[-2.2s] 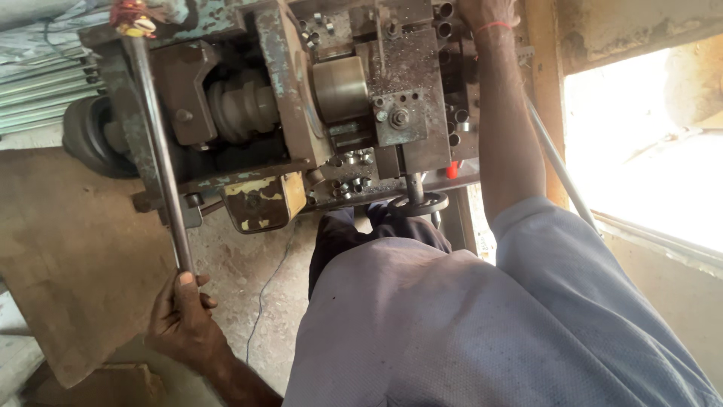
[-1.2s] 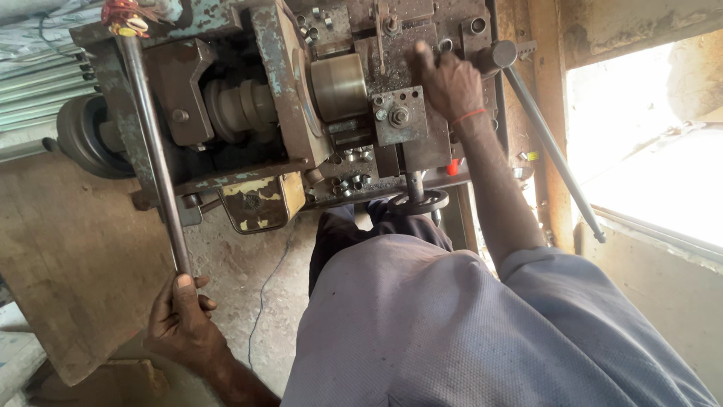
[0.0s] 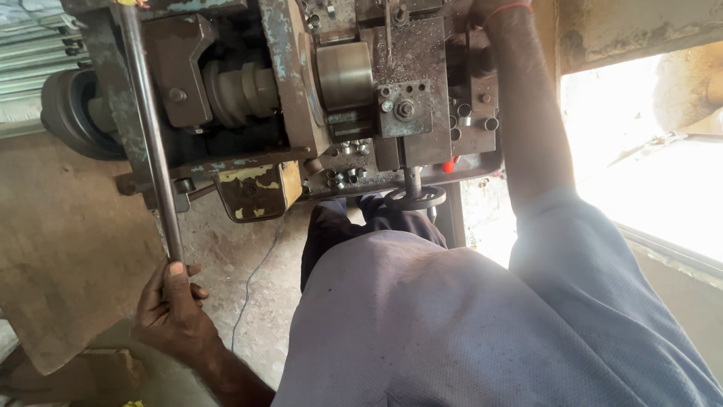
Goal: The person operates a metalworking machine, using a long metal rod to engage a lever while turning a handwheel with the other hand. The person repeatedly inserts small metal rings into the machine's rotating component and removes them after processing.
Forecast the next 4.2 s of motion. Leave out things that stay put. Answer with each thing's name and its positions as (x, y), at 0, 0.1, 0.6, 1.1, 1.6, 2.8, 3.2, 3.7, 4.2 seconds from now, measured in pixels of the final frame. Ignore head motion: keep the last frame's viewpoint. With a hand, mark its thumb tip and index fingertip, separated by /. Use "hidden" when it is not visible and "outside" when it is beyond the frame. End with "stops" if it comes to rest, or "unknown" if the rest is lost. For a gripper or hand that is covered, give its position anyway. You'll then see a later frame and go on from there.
long metal lever rod: (154, 138) (153, 138) (151, 144) (142, 147) (144, 143) (134, 147) (149, 153) (158, 164) (153, 164)
cross slide with tool post: (404, 109) (404, 109) (404, 109) (404, 109) (404, 109) (404, 109) (404, 109) (400, 112) (393, 97)
left hand: (174, 264)/(175, 258) (173, 265)/(175, 259) (172, 267)/(174, 263) (168, 271)/(170, 269) (167, 269)/(170, 268) (158, 274)/(168, 279) (169, 279)/(174, 281) (124, 312)/(155, 306) (48, 316)/(106, 283)
right hand: (469, 13)/(471, 8) (468, 28)/(469, 18) (449, 49)/(453, 54) (455, 151)/(448, 120) (447, 145)/(444, 122) (478, 178)/(486, 168) (445, 174)/(440, 168) (452, 198)/(447, 194) (441, 234)/(439, 225)

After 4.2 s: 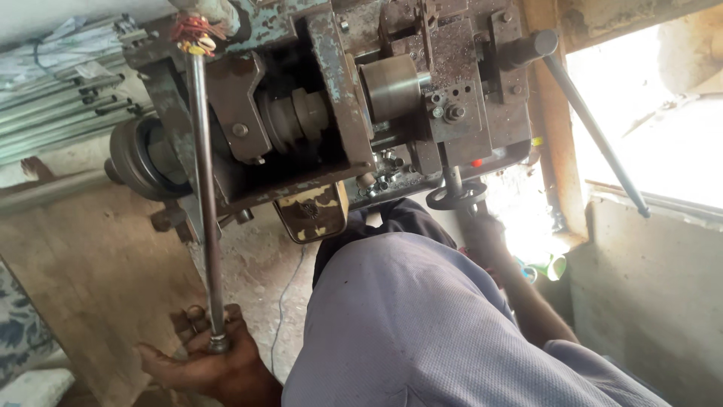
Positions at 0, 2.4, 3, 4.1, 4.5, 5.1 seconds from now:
long metal lever rod: (207, 192) (154, 205) (151, 215) stops
black handwheel: (456, 196) (444, 193) (441, 193) (441, 179) (440, 183) (442, 197)
cross slide with tool post: (454, 112) (433, 103) (430, 103) (423, 73) (423, 82) (430, 106)
left hand: (136, 356)/(178, 317) (73, 346)/(72, 353) (61, 367)/(92, 355) (73, 371)/(93, 353) (73, 373)/(92, 355) (76, 366)/(85, 354)
right hand: (467, 227)/(464, 219) (419, 233)/(414, 232) (454, 244)/(445, 238) (484, 203)/(453, 215) (488, 201)/(458, 223) (460, 227)/(455, 214)

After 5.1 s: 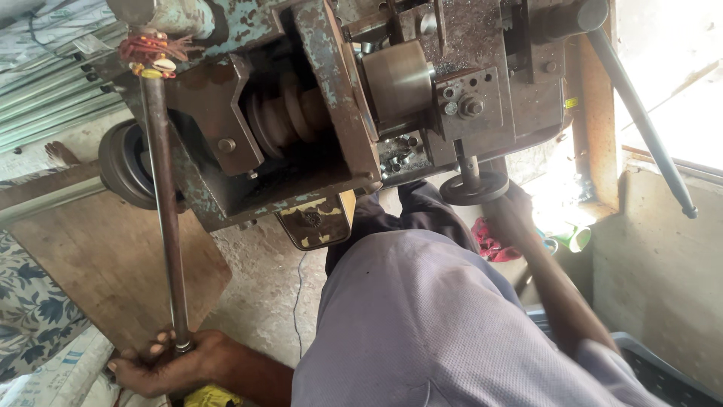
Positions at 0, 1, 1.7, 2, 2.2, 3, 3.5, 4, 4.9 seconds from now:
left hand: (118, 369)/(125, 352) (113, 367)/(137, 356) (115, 371)/(137, 351) (120, 372)/(135, 348) (145, 354)/(118, 355) (115, 369)/(134, 351) (127, 376)/(126, 354) (120, 369)/(136, 351) (114, 372)/(137, 360)
right hand: (488, 204)/(483, 189) (471, 192)/(470, 192) (523, 185)/(489, 202) (455, 200)/(458, 209) (480, 184)/(475, 190) (485, 204)/(486, 195) (500, 188)/(479, 211) (471, 200)/(470, 208) (436, 200)/(440, 198)

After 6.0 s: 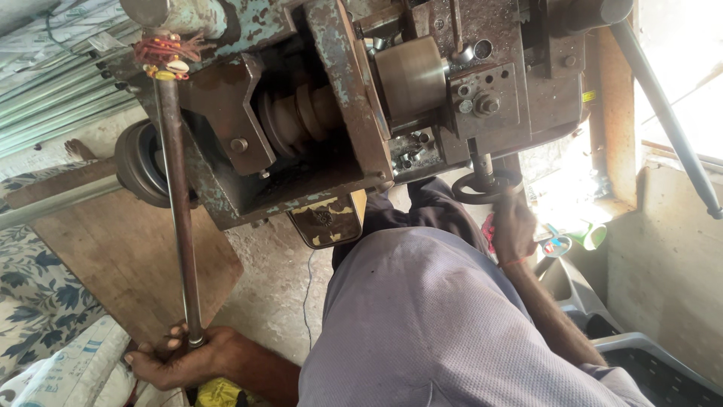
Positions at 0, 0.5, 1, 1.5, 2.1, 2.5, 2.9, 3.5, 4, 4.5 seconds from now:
right hand: (501, 190)/(486, 204) (486, 220)/(475, 214) (458, 207)/(455, 202) (484, 195)/(475, 214) (501, 198)/(498, 202) (505, 215)/(504, 204) (502, 208)/(486, 190) (467, 200)/(464, 209) (533, 183)/(498, 200) (483, 184)/(477, 185)

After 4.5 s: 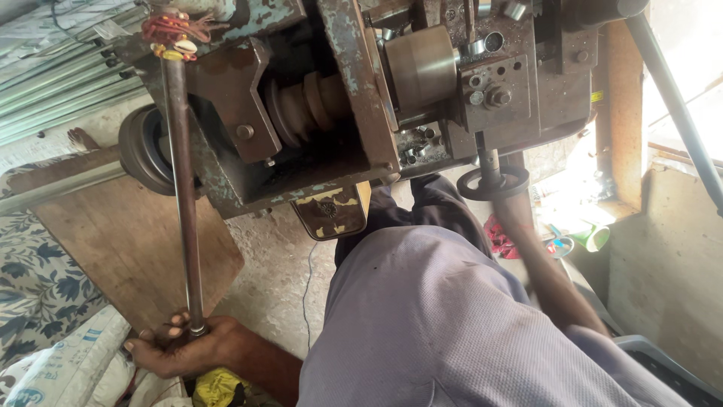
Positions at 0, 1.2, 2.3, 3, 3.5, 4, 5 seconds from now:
right hand: (488, 182)/(482, 183) (496, 192)/(483, 211) (472, 212)/(465, 210) (493, 190)/(487, 181) (521, 182)/(498, 188) (454, 203)/(453, 199) (511, 193)/(504, 188)

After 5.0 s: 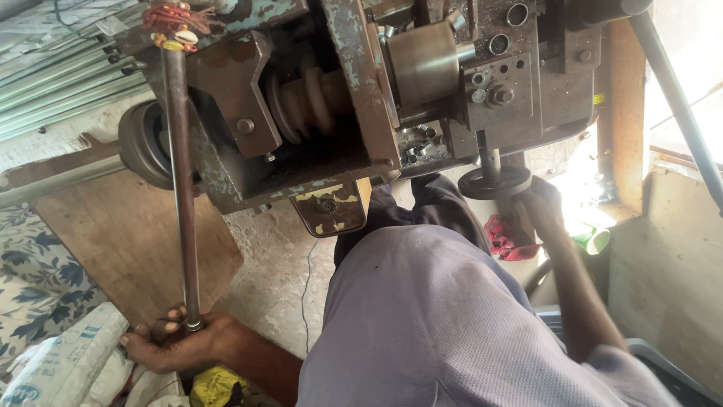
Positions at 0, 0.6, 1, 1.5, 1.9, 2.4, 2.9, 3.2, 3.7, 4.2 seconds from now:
left hand: (122, 342)/(141, 331) (123, 341)/(147, 332) (125, 340)/(146, 329) (140, 341)/(146, 330) (123, 342)/(144, 331) (123, 339)/(146, 327) (125, 340)/(148, 330) (121, 341)/(145, 329) (140, 341)/(158, 328) (122, 341)/(147, 329)
right hand: (512, 194)/(504, 189) (529, 180)/(496, 195) (466, 192)/(463, 201) (465, 194)/(462, 192) (473, 200)/(473, 203) (503, 190)/(485, 205) (531, 180)/(500, 191) (460, 187)/(460, 184) (484, 185)/(488, 184) (490, 182)/(484, 179)

